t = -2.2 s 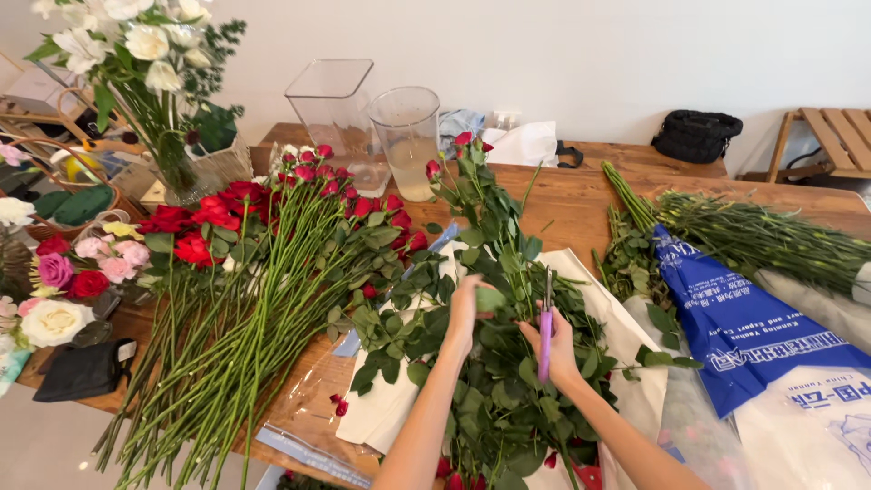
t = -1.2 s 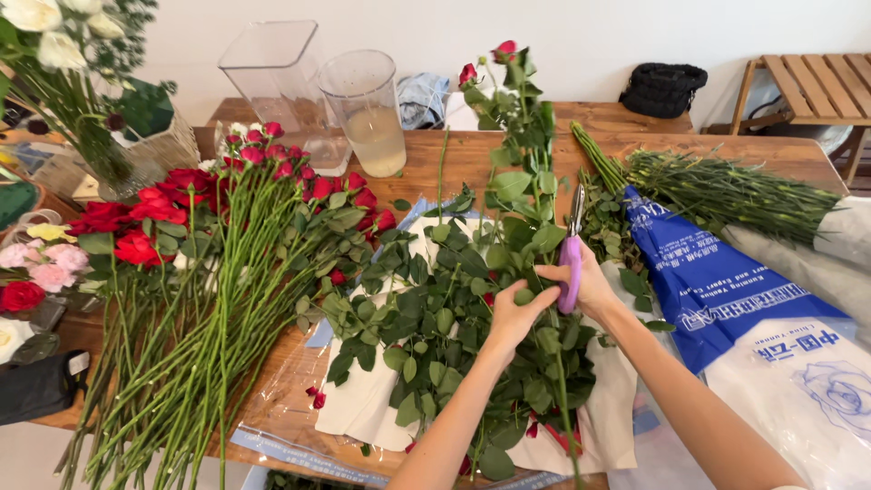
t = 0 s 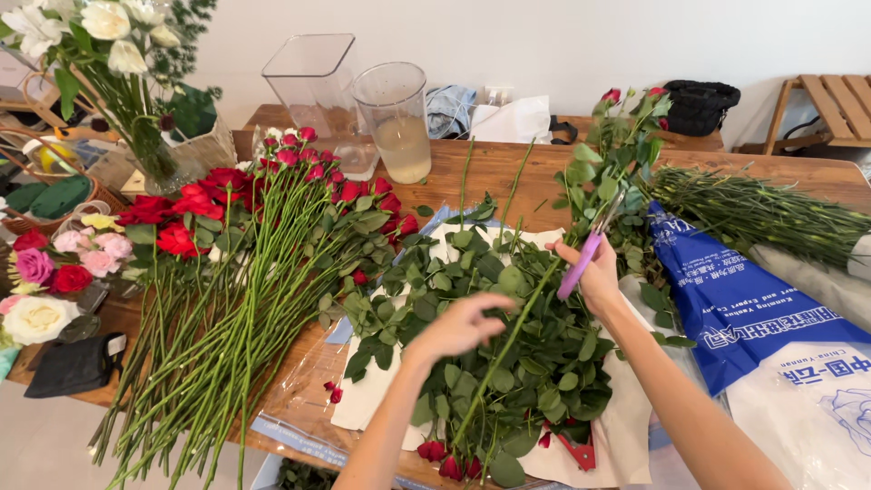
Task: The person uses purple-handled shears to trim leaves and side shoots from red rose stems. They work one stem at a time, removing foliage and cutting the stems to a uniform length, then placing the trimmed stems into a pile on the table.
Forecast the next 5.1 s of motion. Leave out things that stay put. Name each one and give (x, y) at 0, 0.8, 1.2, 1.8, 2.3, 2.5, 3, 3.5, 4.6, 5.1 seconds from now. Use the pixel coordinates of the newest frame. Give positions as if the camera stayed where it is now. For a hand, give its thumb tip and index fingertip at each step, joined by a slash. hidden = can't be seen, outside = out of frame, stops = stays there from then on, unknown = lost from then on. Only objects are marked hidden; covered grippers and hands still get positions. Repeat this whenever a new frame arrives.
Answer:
purple-handled shears: (589, 250) (605, 248) (570, 265) (565, 268) (568, 269) (556, 274) (542, 288) (530, 289) (551, 259) (556, 268)
red spray rose stem: (561, 259) (571, 259) (544, 272) (539, 271) (539, 272) (532, 272) (509, 268) (506, 272) (510, 259) (518, 263)
left hand: (501, 328)/(517, 306) (442, 323)/(434, 329) (520, 299)/(529, 305) (514, 294)/(523, 305) (505, 299)/(508, 306) (509, 295)/(500, 289) (499, 289)/(501, 321) (469, 288)/(497, 289) (481, 291)/(488, 284) (494, 295)/(498, 296)
right hand: (553, 248)/(572, 234) (567, 248)/(586, 233) (538, 269)/(552, 250) (523, 270)/(544, 249) (531, 269)/(546, 249) (519, 278)/(534, 254) (513, 277)/(533, 291) (503, 283)/(522, 287) (517, 253)/(530, 250) (527, 276)/(534, 262)

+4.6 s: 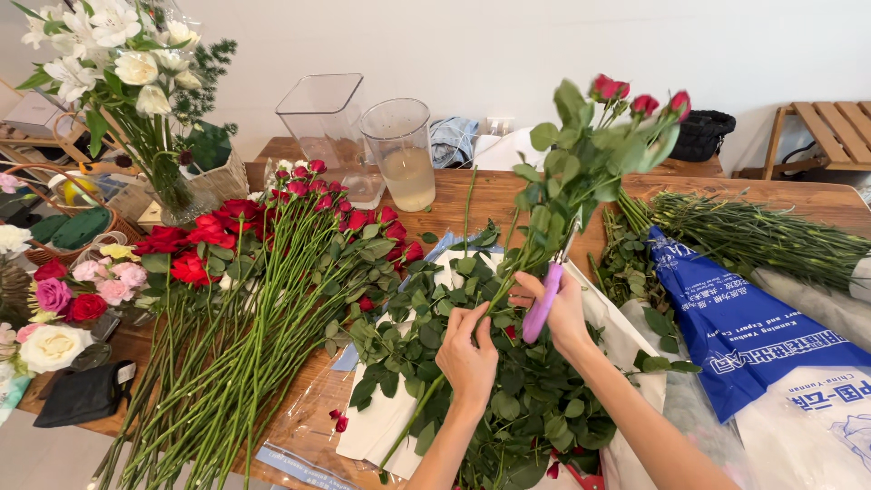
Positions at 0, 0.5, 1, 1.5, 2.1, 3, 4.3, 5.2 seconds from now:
purple-handled shears: (550, 283) (554, 292) (556, 302) (556, 303) (558, 303) (523, 310) (527, 312) (539, 336)
red spray rose stem: (509, 283) (517, 287) (510, 291) (515, 292) (524, 288) (501, 288) (480, 274) (493, 284)
left hand: (482, 316)/(489, 308) (495, 319)/(499, 320) (480, 320)/(488, 318) (488, 328)/(489, 325) (457, 321)/(460, 315) (468, 279)/(479, 292) (478, 255)/(481, 248) (500, 248)/(500, 247)
right hand: (516, 278)/(529, 275) (526, 300)/(533, 286) (525, 287)/(531, 291) (520, 294)/(524, 295) (515, 291)/(529, 288) (491, 296)/(509, 285) (491, 301)/(508, 293) (506, 326)/(505, 328)

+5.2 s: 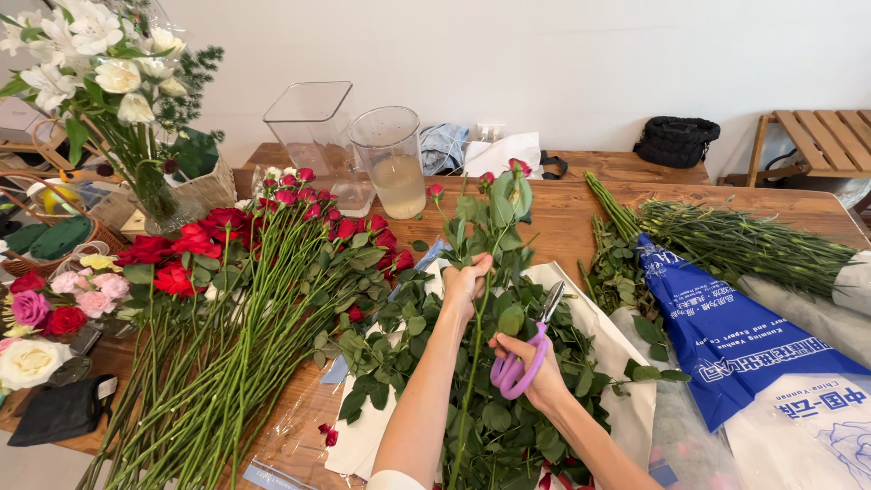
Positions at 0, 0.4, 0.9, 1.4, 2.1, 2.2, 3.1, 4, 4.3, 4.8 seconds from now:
purple-handled shears: (531, 346) (558, 375) (552, 322) (499, 315) (506, 359) (511, 345) (495, 314) (523, 345) (511, 355) (521, 337)
red spray rose stem: (485, 293) (444, 265) (443, 250) (456, 261) (439, 255) (432, 247) (455, 266) (454, 256) (466, 258) (469, 263)
left hand: (491, 256)/(491, 255) (455, 219)/(459, 216) (465, 213)/(461, 205) (474, 218)/(474, 217) (440, 206)/(451, 223) (432, 199)/(443, 219) (448, 218)/(455, 231) (463, 200)/(465, 205) (481, 208)/(472, 214) (479, 209)/(471, 218)
right hand: (497, 336)/(496, 338) (527, 372)/(532, 359) (532, 326)/(540, 306) (472, 297)/(486, 296) (471, 350)/(472, 348) (480, 335)/(488, 316) (464, 308)/(481, 301) (507, 368)/(514, 336) (487, 360)/(507, 333) (500, 340)/(514, 319)

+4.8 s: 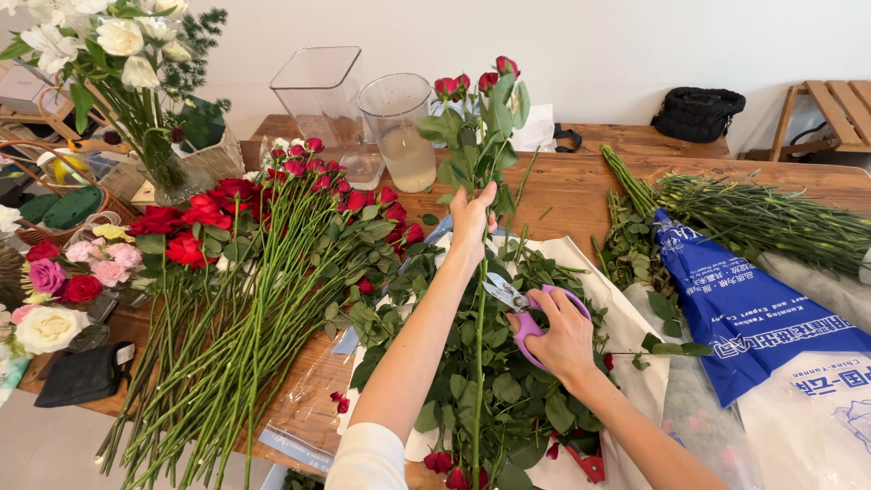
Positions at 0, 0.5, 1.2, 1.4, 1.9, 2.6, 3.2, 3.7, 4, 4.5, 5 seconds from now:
purple-handled shears: (533, 313) (542, 314) (520, 378) (526, 380) (553, 313) (560, 313) (567, 314) (609, 289) (590, 299) (588, 296) (602, 291)
red spray rose stem: (482, 238) (484, 237) (504, 224) (503, 222) (500, 221) (513, 300) (529, 308) (559, 294) (551, 295) (541, 305) (558, 300)
left hand: (493, 182)/(485, 191) (491, 179)/(482, 190) (523, 176)/(516, 181) (526, 175)/(517, 183) (515, 189)/(520, 180) (514, 294)/(518, 281) (525, 319)/(528, 321) (461, 329)/(453, 295) (539, 310)/(525, 308) (507, 311)/(508, 303) (473, 311)/(441, 308)
right hand: (512, 316)/(526, 296) (513, 315)/(528, 308) (492, 353)/(495, 380) (495, 351)/(495, 380) (523, 301)/(532, 299) (540, 294)/(531, 296) (532, 291)/(552, 292) (578, 267)/(588, 269) (551, 277)/(563, 280) (541, 283)/(576, 292) (556, 278)/(592, 272)

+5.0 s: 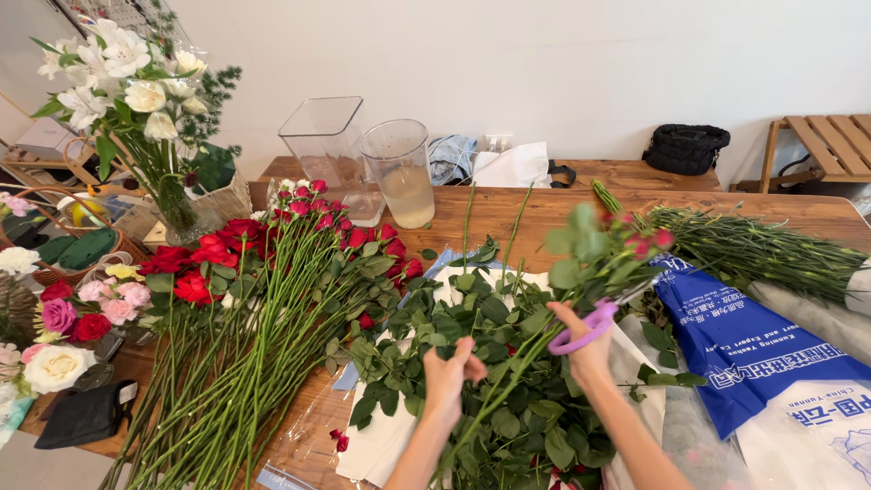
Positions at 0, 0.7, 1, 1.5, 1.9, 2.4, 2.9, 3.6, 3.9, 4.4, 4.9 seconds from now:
purple-handled shears: (593, 321) (567, 321) (555, 316) (548, 315) (546, 319) (555, 333) (570, 335) (557, 332) (578, 324) (569, 320) (574, 315)
red spray rose stem: (551, 331) (546, 303) (531, 296) (527, 306) (522, 310) (523, 339) (528, 330) (527, 317) (530, 318) (526, 318) (542, 312)
left hand: (469, 343)/(438, 340) (531, 286)/(523, 280) (553, 279)/(535, 268) (526, 294)/(524, 289) (519, 314)/(518, 313) (521, 349)/(519, 350) (463, 321)/(461, 291) (530, 312)/(531, 317) (479, 317)/(470, 293) (522, 299)/(501, 243) (531, 307)/(541, 299)
right hand: (548, 309)/(584, 303) (529, 319)/(551, 291) (518, 321)/(530, 304) (519, 313)/(545, 298) (513, 321)/(547, 302) (521, 329)/(553, 329) (533, 323)/(565, 317) (518, 325)/(550, 317) (541, 309)/(562, 303) (537, 313)/(540, 299) (549, 301)/(544, 297)

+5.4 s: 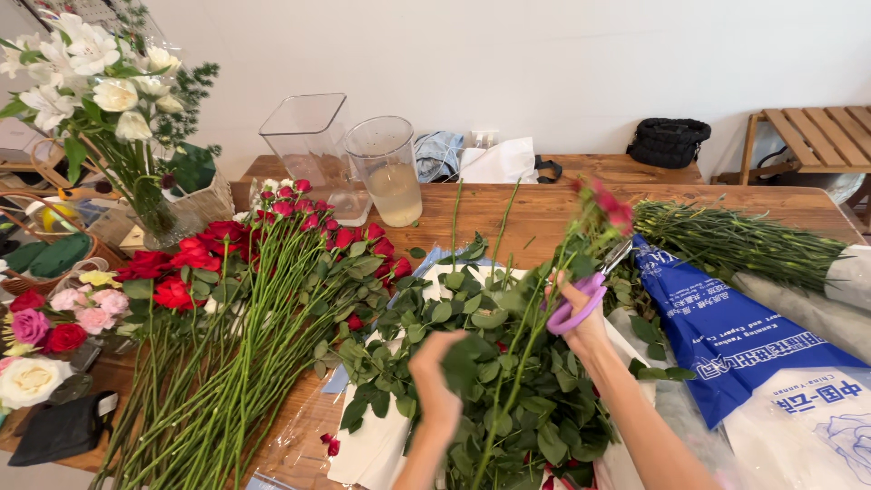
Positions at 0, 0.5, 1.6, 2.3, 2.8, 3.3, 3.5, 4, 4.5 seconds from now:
purple-handled shears: (587, 291) (547, 308) (543, 312) (541, 317) (585, 317) (584, 323) (590, 324) (606, 317) (629, 310)
red spray rose stem: (547, 306) (511, 303) (502, 308) (514, 310) (543, 310) (549, 318) (555, 320) (577, 315) (595, 304)
left hand: (458, 347)/(468, 334) (520, 272)/(519, 249) (499, 281)/(496, 281) (514, 301)/(514, 302) (501, 276)/(509, 268) (522, 306)/(517, 304) (525, 312)/(522, 309) (516, 350)/(505, 362) (473, 343)/(464, 318)
right hand: (558, 276)/(564, 268) (507, 303)/(528, 293) (493, 307)/(514, 294) (504, 311)/(522, 297) (560, 296)/(547, 292) (551, 295)/(550, 310) (552, 299)/(550, 297) (578, 288)/(578, 288) (611, 275)/(605, 276)

